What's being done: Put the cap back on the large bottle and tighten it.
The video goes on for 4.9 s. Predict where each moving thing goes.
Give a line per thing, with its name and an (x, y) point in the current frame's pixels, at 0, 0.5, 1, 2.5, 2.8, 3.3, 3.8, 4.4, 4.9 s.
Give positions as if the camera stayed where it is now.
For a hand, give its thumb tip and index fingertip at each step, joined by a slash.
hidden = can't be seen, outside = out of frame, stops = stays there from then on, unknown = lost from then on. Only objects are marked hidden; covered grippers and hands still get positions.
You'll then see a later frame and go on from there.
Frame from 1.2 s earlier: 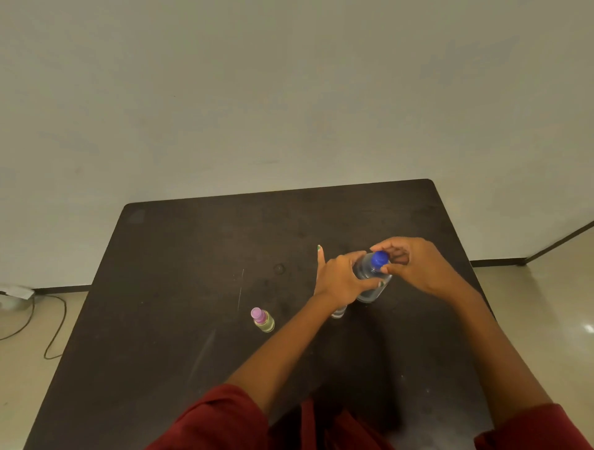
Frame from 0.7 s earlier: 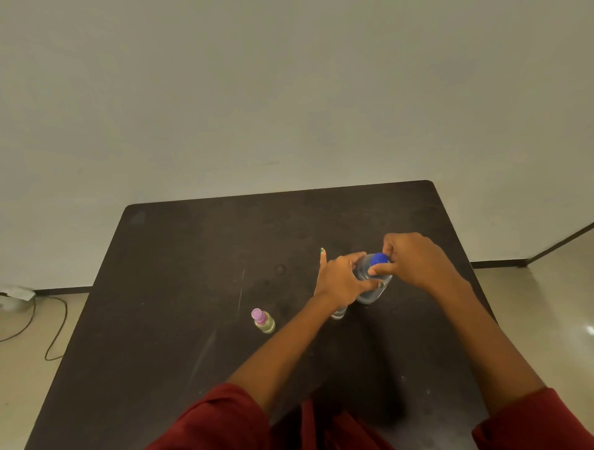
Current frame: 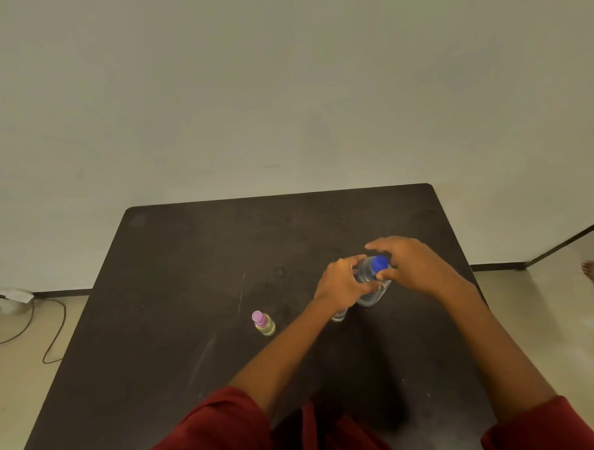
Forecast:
small bottle with purple-pink cap: (264, 324) (264, 324) (264, 324) (264, 324) (264, 324) (264, 324) (264, 324) (264, 324) (241, 309)
small yellow bottle with light blue cap: hidden hidden hidden hidden hidden (307, 331) (307, 331) (301, 333) (278, 304)
left hand: (382, 285)/(364, 256) (382, 285)/(365, 257) (381, 286)/(365, 257) (378, 286)/(362, 254) (380, 286)/(364, 256) (370, 291)/(342, 234) (221, 306)/(222, 286) (279, 337)/(261, 308) (250, 316)/(245, 299)
right hand: (373, 275)/(368, 252) (374, 271)/(369, 257) (374, 273)/(369, 261) (364, 275)/(373, 253) (365, 268)/(372, 257) (358, 261)/(372, 230) (297, 316)/(291, 298) (308, 331)/(291, 319) (284, 306)/(267, 288)

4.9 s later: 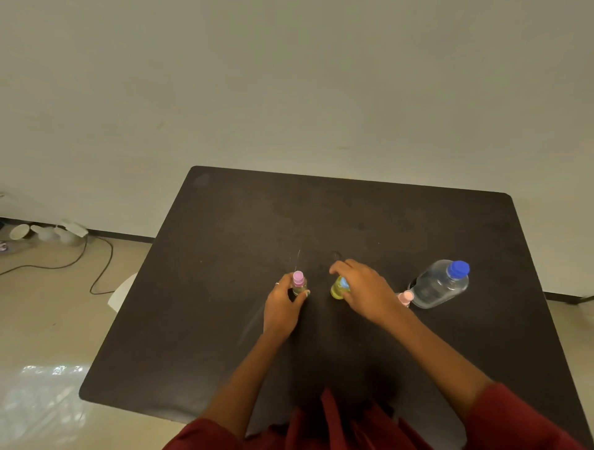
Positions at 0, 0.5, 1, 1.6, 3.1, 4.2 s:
large clear plastic bottle: (439, 284) (439, 284) (439, 284) (439, 284) (440, 284) (409, 270)
dark blue screw cap: (459, 269) (459, 269) (459, 269) (459, 269) (455, 268) (419, 252)
small bottle with purple-pink cap: (299, 285) (295, 271) stops
small yellow bottle with light blue cap: (340, 288) (328, 274) stops
small clear bottle with peach cap: (405, 300) (405, 300) (405, 300) (389, 301) (365, 271) (365, 271)
left hand: (305, 293)/(302, 276) (300, 280)/(295, 263) (305, 297)/(278, 270) (309, 313)/(286, 286) (311, 298)/(284, 270) (306, 295)/(286, 268)
right hand: (345, 291)/(331, 270) (330, 279)/(317, 251) (366, 295)/(362, 264) (391, 298)/(383, 284) (416, 304)/(453, 280) (390, 295)/(416, 273)

